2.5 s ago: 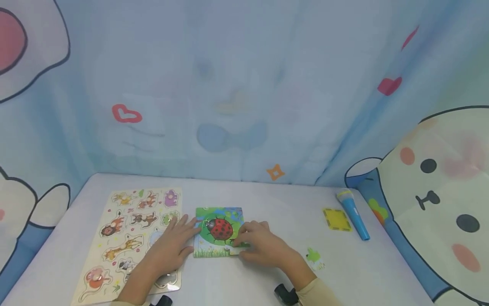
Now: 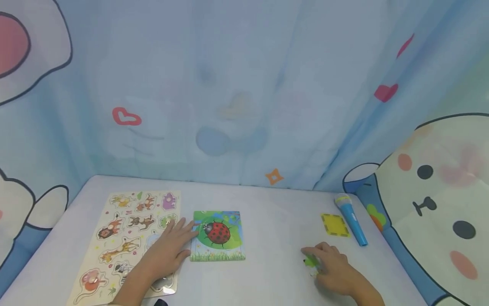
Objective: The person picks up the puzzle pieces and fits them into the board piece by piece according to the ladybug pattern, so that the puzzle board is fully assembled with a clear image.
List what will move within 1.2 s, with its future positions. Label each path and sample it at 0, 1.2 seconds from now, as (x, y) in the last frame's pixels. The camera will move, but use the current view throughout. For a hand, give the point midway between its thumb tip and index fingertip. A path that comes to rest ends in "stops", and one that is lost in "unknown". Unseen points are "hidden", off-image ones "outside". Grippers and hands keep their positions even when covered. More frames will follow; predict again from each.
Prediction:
green and white puzzle piece: (311, 264) (268, 249)
right hand: (322, 261) (279, 247)

